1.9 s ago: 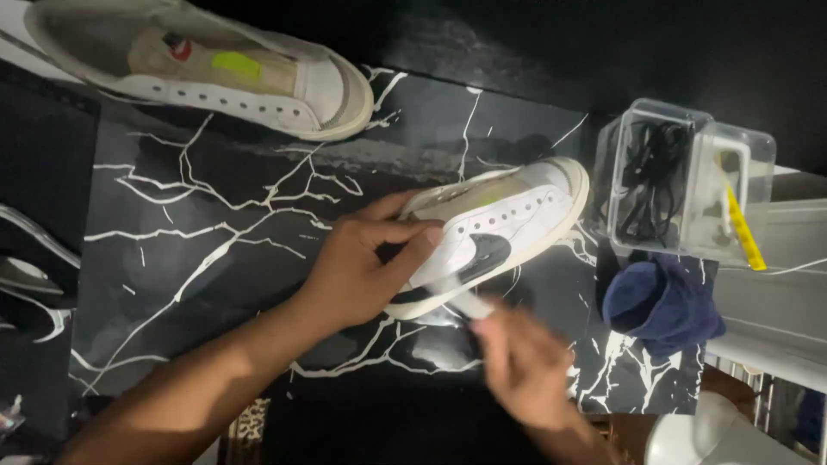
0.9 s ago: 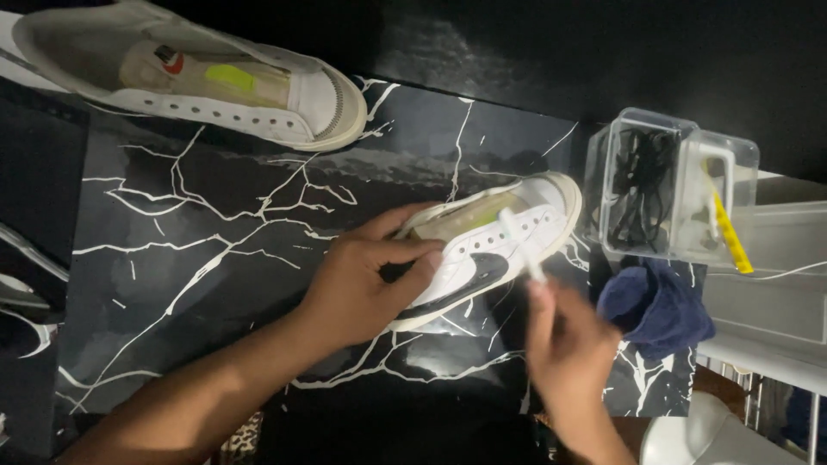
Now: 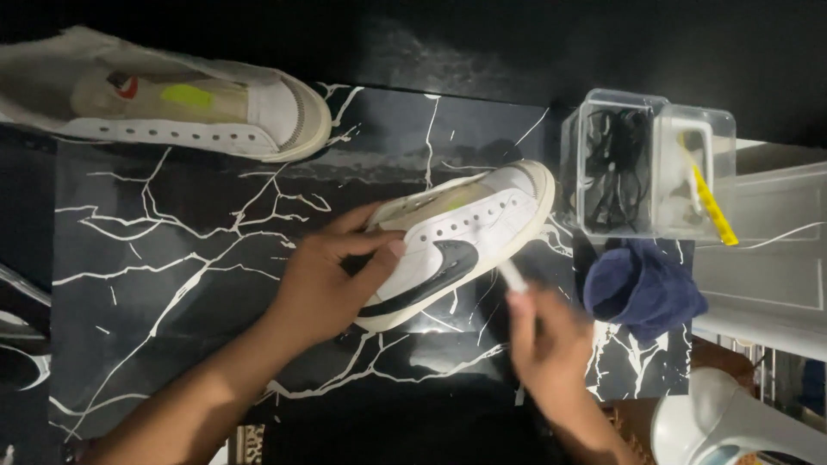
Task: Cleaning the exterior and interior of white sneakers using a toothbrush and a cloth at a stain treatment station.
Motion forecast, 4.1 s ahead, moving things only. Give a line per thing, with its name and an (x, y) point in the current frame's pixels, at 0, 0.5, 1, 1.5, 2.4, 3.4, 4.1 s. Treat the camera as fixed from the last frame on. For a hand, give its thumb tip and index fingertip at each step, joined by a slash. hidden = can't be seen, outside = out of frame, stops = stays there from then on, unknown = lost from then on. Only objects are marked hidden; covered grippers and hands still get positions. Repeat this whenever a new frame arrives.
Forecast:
white Nike sneaker: (452, 243) (454, 242) (446, 241) (447, 239) (448, 239) (450, 239) (472, 254)
white and teal toothbrush: (512, 274) (516, 277) (539, 239) (517, 260) (519, 288) (526, 273) (695, 182)
left hand: (398, 250)/(409, 235) (399, 247)/(413, 231) (395, 246)/(412, 231) (394, 246)/(408, 229) (397, 250)/(411, 235) (396, 251)/(407, 236) (430, 293)/(451, 277)
right hand: (517, 301)/(511, 294) (526, 308)/(519, 306) (543, 277)/(540, 280) (528, 300)/(524, 292) (540, 321)/(541, 311) (542, 307)/(543, 300) (713, 207)/(722, 209)

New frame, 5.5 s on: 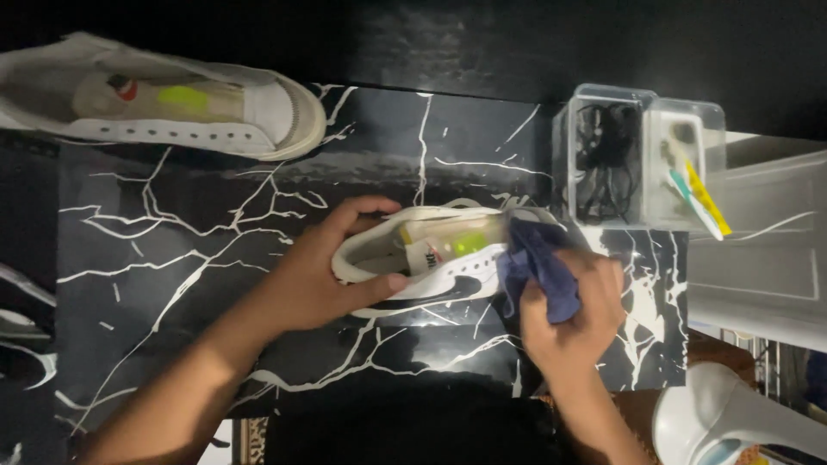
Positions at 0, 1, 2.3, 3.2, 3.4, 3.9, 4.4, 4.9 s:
white Nike sneaker: (442, 257) (439, 256) (453, 237) (453, 236) (452, 235) (450, 236) (447, 238) (450, 260)
navy blue cloth: (538, 265) (536, 270) (556, 282) (528, 265) (540, 264) (510, 254) (560, 275) (584, 318)
left hand: (402, 285)/(397, 210) (400, 297)/(401, 224) (439, 285)/(424, 265) (432, 270)/(416, 269) (432, 269)/(418, 269) (434, 270)/(419, 263) (397, 319)/(390, 179) (391, 273)/(393, 207)
right hand: (539, 279)/(550, 260) (545, 284)/(544, 244) (546, 274)/(563, 270) (512, 252)/(524, 240) (524, 248)/(541, 248) (490, 252)/(522, 242) (563, 259)/(575, 263) (582, 313)/(609, 296)

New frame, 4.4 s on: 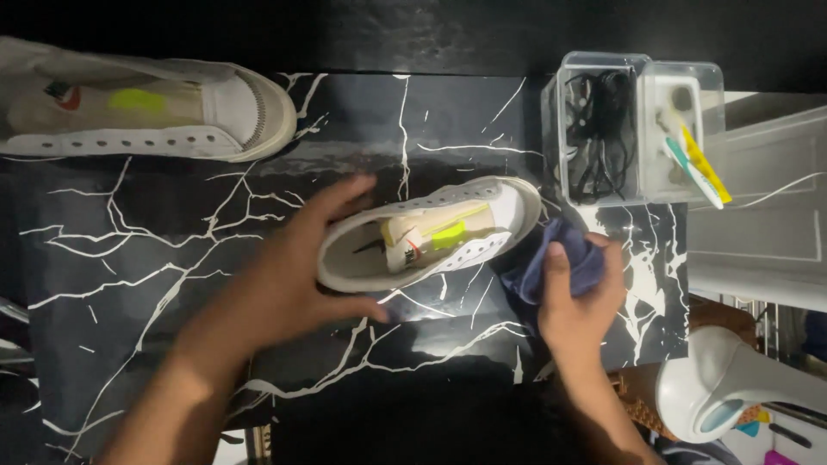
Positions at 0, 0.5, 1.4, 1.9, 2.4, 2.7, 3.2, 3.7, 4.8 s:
white Nike sneaker: (430, 238) (435, 261) (433, 263) (429, 265) (422, 262) (424, 266) (437, 250) (413, 209) (408, 225)
navy blue cloth: (553, 265) (579, 311) (529, 295) (613, 297) (537, 344) (562, 285) (575, 288) (497, 310) (472, 330)
left hand: (385, 326)/(366, 179) (373, 281)/(372, 209) (378, 283)/(380, 210) (362, 265)/(371, 203) (366, 303)/(370, 212) (360, 318)/(377, 228) (365, 255)/(366, 182) (410, 279)/(349, 171) (397, 263)/(392, 173)
right hand: (555, 249)/(568, 252) (577, 306)/(604, 287) (500, 298)/(529, 289) (619, 292)/(643, 269) (536, 368)/(546, 336) (563, 277)/(554, 260) (571, 280)/(582, 258) (487, 307)/(502, 279) (458, 333)/(458, 278)

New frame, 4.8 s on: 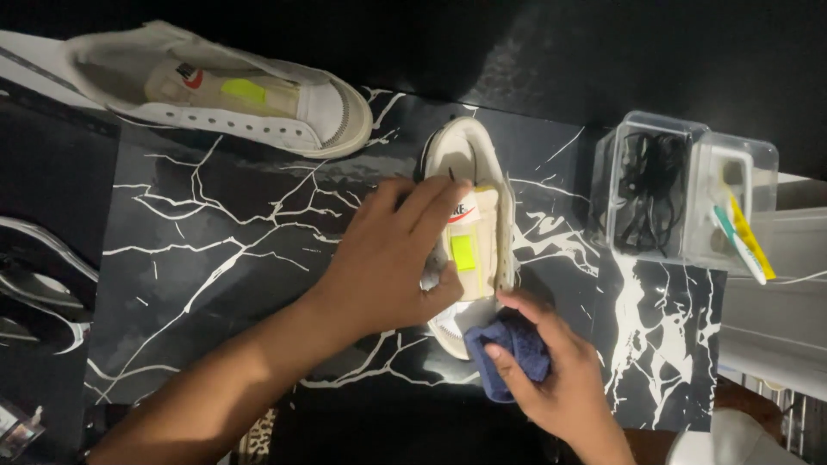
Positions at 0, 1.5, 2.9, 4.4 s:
white Nike sneaker: (468, 239) (470, 238) (470, 242) (446, 243)
left hand: (450, 273)/(464, 189) (479, 276)/(483, 218) (440, 254)/(483, 222) (465, 312)/(382, 192)

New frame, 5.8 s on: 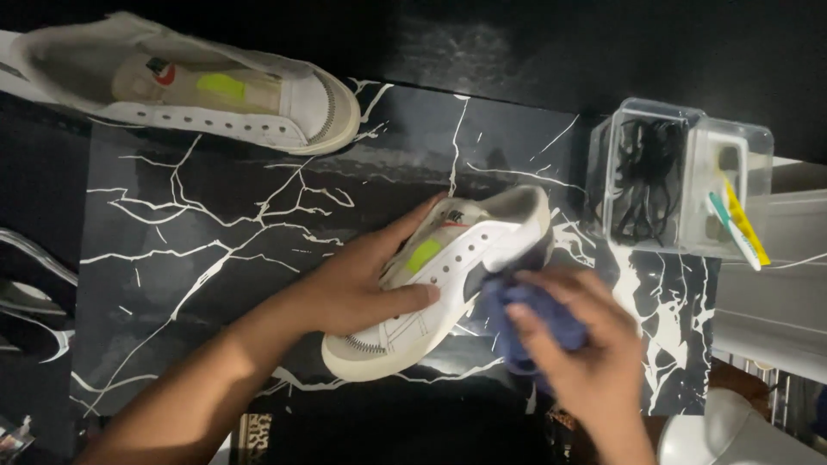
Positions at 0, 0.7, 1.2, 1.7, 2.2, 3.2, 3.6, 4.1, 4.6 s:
white Nike sneaker: (439, 280) (445, 285) (442, 269) (440, 271) (445, 270) (470, 263) (467, 253) stops
white and teal toothbrush: (734, 230) (734, 230) (734, 230) (734, 230) (734, 230) (745, 222) (752, 243) (737, 266) (750, 251)
navy blue cloth: (536, 323) (561, 288) (490, 327) (589, 334) (658, 292) (657, 300) stops
left hand: (437, 294)/(442, 195) (438, 302)/(448, 196) (441, 282)/(426, 178) (431, 282)/(425, 184) (433, 285)/(431, 186) (410, 349)/(437, 230) (405, 339)/(422, 208) (438, 317)/(442, 217) (426, 303)/(441, 230)
right hand: (513, 316)/(520, 283) (554, 276)/(573, 249) (469, 316)/(484, 295) (559, 347)/(624, 321) (647, 311)/(700, 273) (784, 258)/(779, 258) (774, 298)/(765, 310) (756, 314)/(737, 317) (775, 308)/(761, 292)

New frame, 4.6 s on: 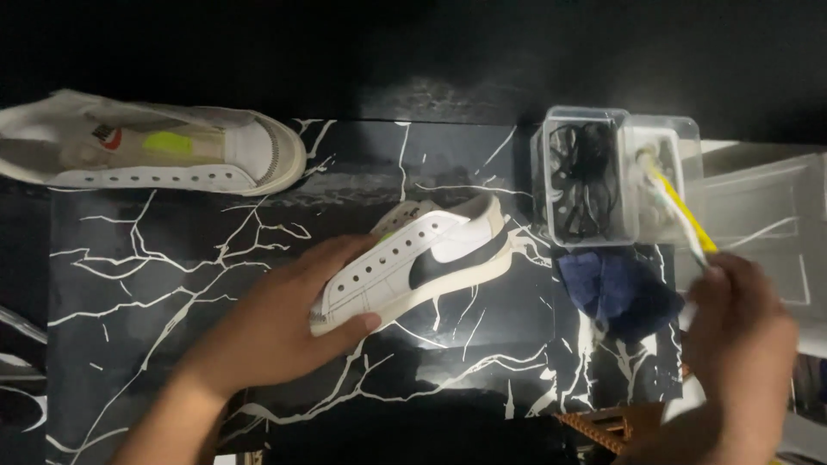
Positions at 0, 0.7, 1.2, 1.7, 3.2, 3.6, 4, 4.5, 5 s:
white Nike sneaker: (411, 267) (408, 269) (406, 263) (404, 262) (391, 258) (392, 258) (399, 259) stops
white and teal toothbrush: (685, 230) (616, 190) (634, 198) (644, 214) (438, 309) (431, 325) (453, 300) (451, 309) (436, 320)
left hand: (374, 319)/(384, 247) (374, 323)/(376, 242) (372, 308)/(371, 246) (371, 308)/(370, 245) (327, 283)/(360, 242) (330, 284)/(360, 241) (336, 283)/(365, 241) stops
right hand: (716, 281)/(704, 267) (664, 229)/(644, 216) (665, 239)/(650, 235) (658, 257)/(644, 258) (462, 336)/(461, 315) (449, 350)/(449, 325) (465, 333)/(473, 306) (461, 335)/(463, 311) (451, 344)/(446, 329)

